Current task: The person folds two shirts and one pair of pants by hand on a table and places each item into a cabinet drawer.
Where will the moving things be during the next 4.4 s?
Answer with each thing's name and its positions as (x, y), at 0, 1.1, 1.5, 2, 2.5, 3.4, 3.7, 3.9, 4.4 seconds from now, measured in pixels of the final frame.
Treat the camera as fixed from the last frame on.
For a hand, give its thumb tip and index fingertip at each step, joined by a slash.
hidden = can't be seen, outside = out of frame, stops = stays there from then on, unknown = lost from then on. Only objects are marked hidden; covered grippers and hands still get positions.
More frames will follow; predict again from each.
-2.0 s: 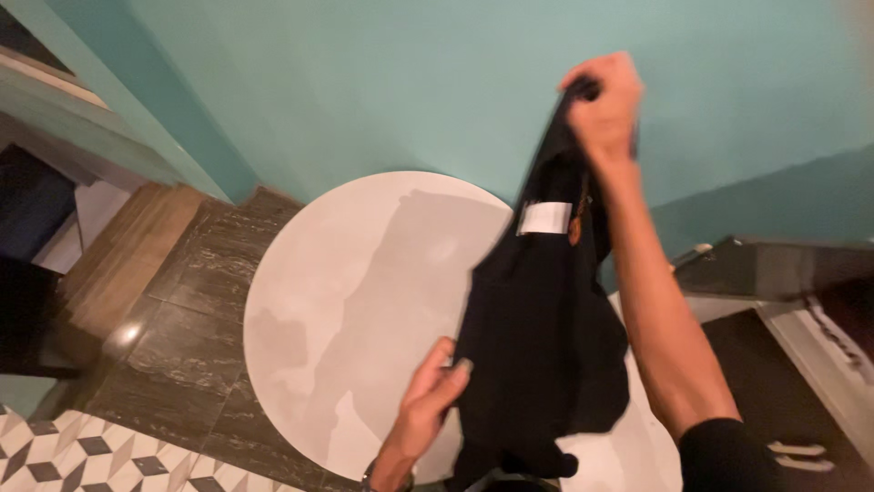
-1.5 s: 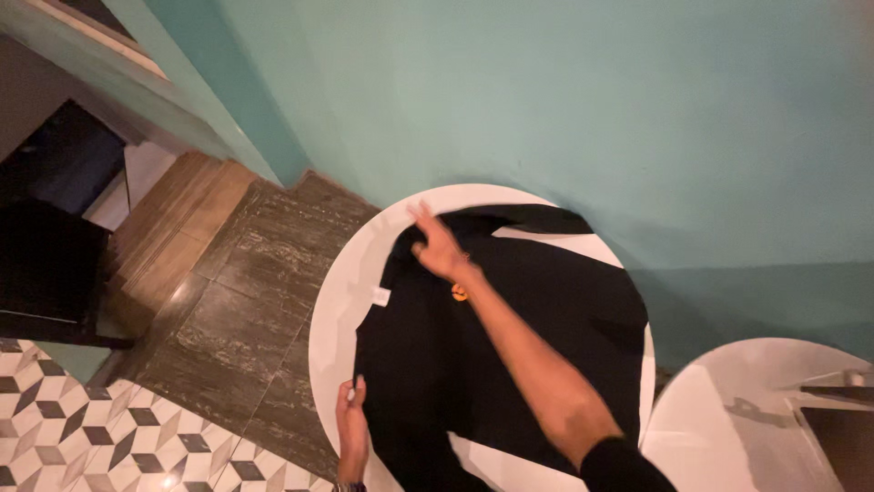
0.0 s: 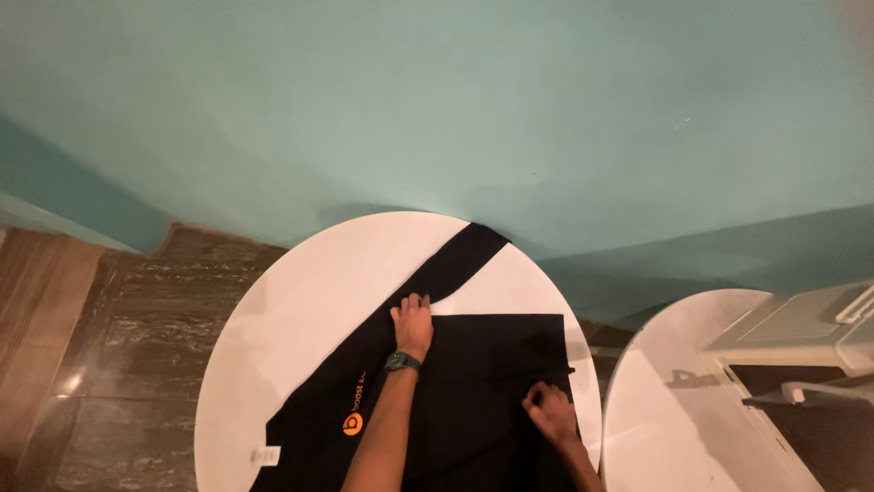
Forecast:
black long-sleeved printed shirt: (444, 403) (434, 403) (426, 392) (417, 402) (429, 426) (425, 430) (428, 425) (429, 428) (413, 451)
left hand: (423, 314)/(424, 289) (317, 365)/(309, 341) (289, 371)/(251, 361) (334, 475)/(312, 449) outside outside outside outside outside
right hand: (525, 402)/(532, 396) (533, 377)/(546, 355) (510, 341)/(518, 311) (519, 413)/(534, 378) (568, 482)/(580, 447) outside outside outside (600, 420)/(595, 406)

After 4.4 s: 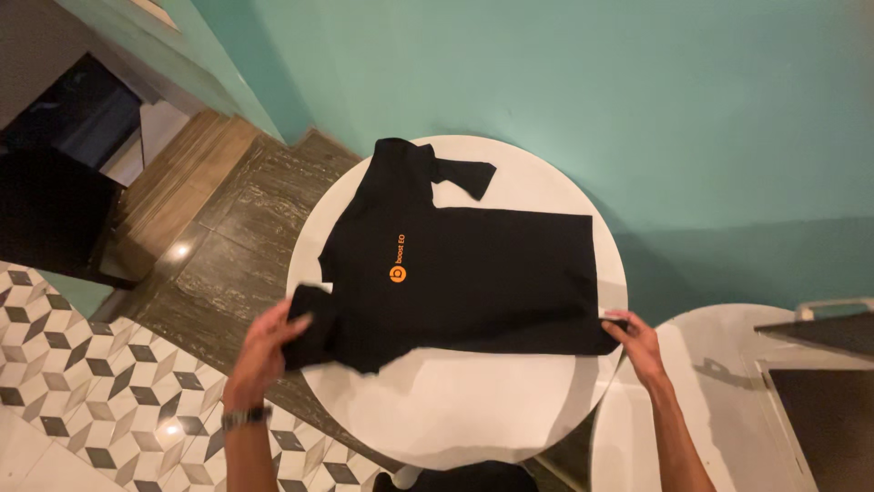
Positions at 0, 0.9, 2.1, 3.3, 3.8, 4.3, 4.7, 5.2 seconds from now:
black long-sleeved printed shirt: (451, 280) (449, 277) (448, 285) (452, 286) (454, 303) (449, 319) (449, 323) (430, 321)
left hand: (306, 321)/(314, 296) (333, 250)/(329, 240) (339, 296)/(327, 304) (316, 340)/(309, 341) (325, 359)/(316, 357) (326, 366)/(316, 358) (323, 377)/(317, 378) (317, 376)/(309, 374)
right hand: (606, 325)/(605, 315) (582, 307)/(593, 290) (587, 301)/(603, 286) (591, 340)/(609, 320) (607, 357)/(620, 337) (444, 268)/(458, 269) (454, 178)/(458, 178) (438, 137)/(448, 136)

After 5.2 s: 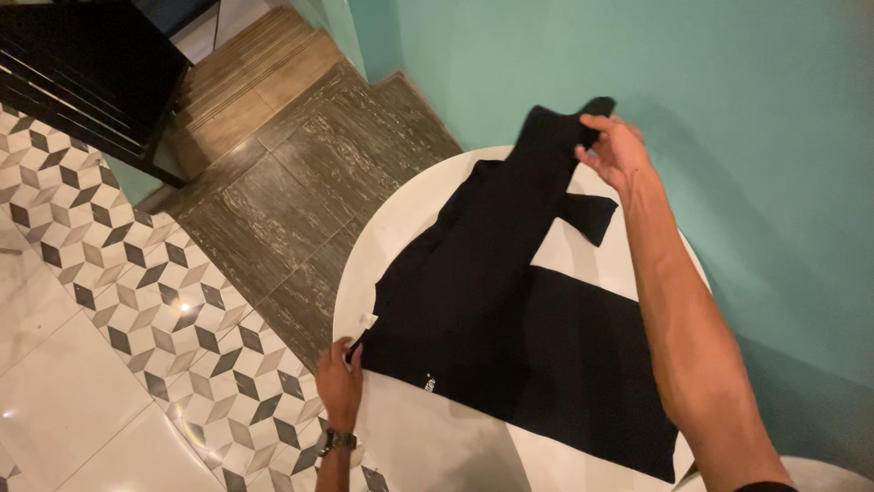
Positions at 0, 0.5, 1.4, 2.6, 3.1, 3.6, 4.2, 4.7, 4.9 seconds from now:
black long-sleeved printed shirt: (505, 335) (519, 331) (528, 316) (514, 317) (525, 320) (523, 317) (521, 347) (521, 339) (528, 343)
left hand: (360, 348)/(351, 342) (416, 359)/(410, 339) (391, 335)/(396, 329) (455, 344)/(458, 330) (495, 303)/(482, 299) (501, 331)/(492, 315) (414, 244)/(394, 228) (409, 231)/(397, 230) (398, 247)/(385, 240)
right hand: (585, 117)/(596, 118) (698, 300)/(697, 298) (695, 401)/(713, 389) (627, 391)/(643, 379) (552, 332)/(554, 309) (540, 329)/(542, 329) (665, 326)/(673, 300) (698, 340)/(696, 332) (718, 367)/(719, 359)

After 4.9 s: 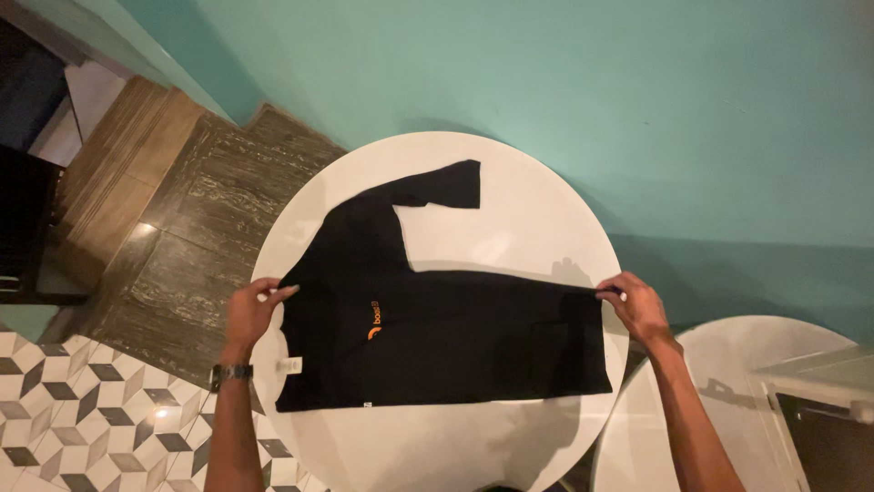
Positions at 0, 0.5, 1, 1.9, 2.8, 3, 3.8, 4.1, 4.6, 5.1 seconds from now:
black long-sleeved printed shirt: (437, 332) (440, 343) (439, 347) (414, 361) (414, 342) (419, 337) (448, 345) (444, 339) (433, 345) (434, 344)
left hand: (293, 288)/(282, 285) (307, 356)/(307, 346) (308, 359)/(303, 343) (379, 395)/(380, 361) (364, 441)/(349, 409) (358, 481)/(361, 458) (361, 341)/(354, 340) (329, 311)/(323, 309) (310, 320)/(310, 312) (355, 343)/(348, 325)
right hand: (602, 294)/(602, 286) (593, 363)/(588, 357) (592, 360)/(585, 347) (460, 219)/(459, 213) outside outside (601, 331)/(611, 314) (587, 333)/(600, 320) (589, 324)/(602, 304) (556, 337)/(566, 307)

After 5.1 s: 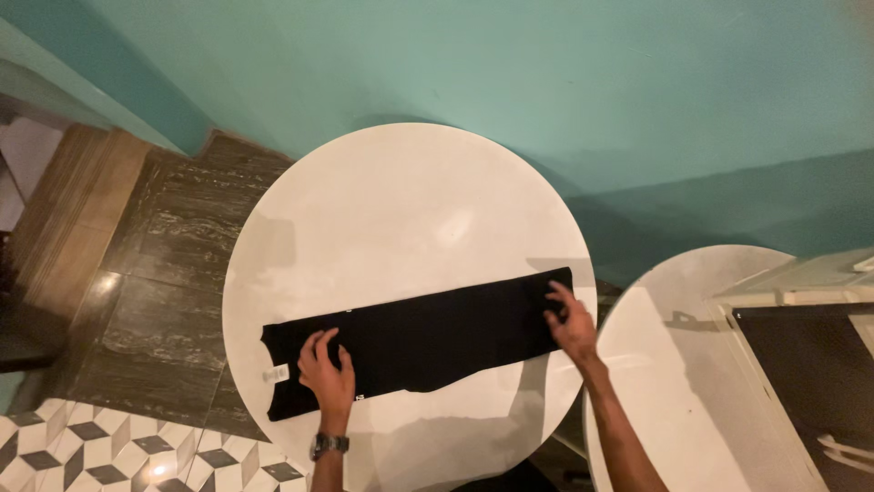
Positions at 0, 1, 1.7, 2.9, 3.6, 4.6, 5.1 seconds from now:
black long-sleeved printed shirt: (426, 340) (421, 343) (426, 346) (377, 362) (369, 363) (374, 366) (394, 357)
left hand: (343, 349)/(334, 331) (399, 371)/(397, 376) (432, 397)/(433, 372) (382, 355)/(372, 338) (390, 374)/(385, 353) (330, 366)/(328, 356) (354, 374)/(344, 361)
right hand: (548, 317)/(555, 286) (535, 299)/(542, 287) (549, 317)/(566, 297) (460, 319)/(465, 296) (442, 349)/(456, 311) (413, 353)/(427, 333) (405, 349)/(406, 337)

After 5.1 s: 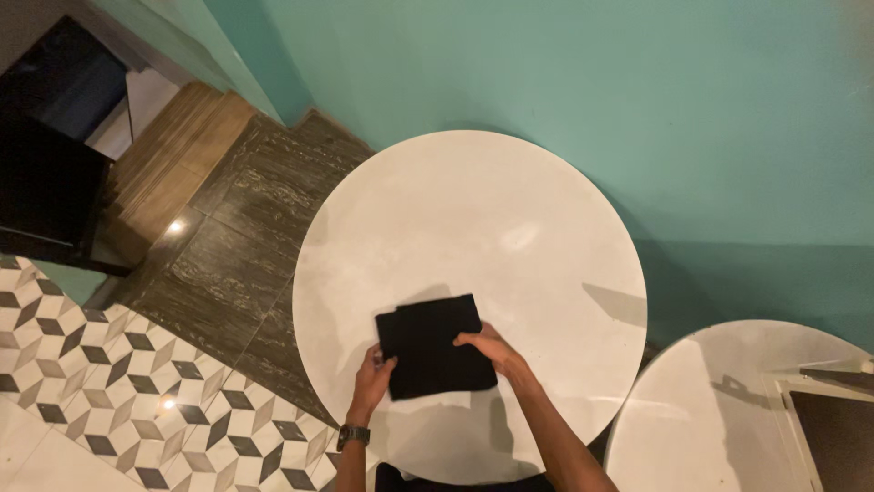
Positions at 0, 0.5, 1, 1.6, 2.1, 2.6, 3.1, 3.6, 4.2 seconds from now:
black long-sleeved printed shirt: (436, 347) (449, 356) (457, 371) (552, 422) outside outside outside outside outside
left hand: (392, 357)/(382, 343) (409, 347)/(407, 336) (425, 354)/(432, 352) (533, 391)/(515, 362) (806, 485)/(787, 424) outside outside outside outside
right hand: (453, 340)/(451, 330) (467, 398)/(431, 378) (475, 343)/(494, 338) (569, 407)/(578, 378) outside outside outside outside outside

